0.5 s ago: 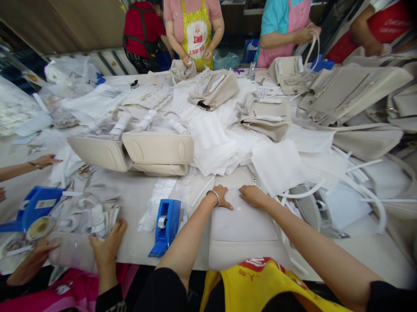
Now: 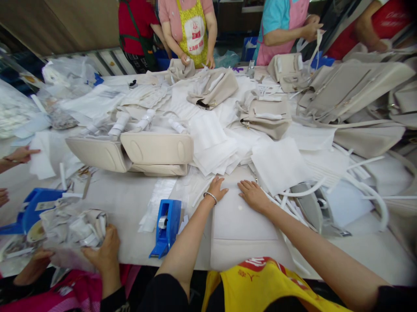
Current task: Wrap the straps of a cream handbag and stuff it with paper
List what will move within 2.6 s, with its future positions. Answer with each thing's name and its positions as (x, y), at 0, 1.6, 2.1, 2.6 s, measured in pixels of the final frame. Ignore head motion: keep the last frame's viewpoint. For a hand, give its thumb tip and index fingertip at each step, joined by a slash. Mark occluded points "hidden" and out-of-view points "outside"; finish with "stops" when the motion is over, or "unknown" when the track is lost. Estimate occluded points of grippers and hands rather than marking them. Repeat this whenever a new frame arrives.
left hand: (227, 190)/(223, 180) (231, 195)/(224, 191) unknown
right hand: (240, 194)/(238, 185) (237, 191)/(241, 190) (278, 187)/(271, 183) (315, 183)/(310, 177)

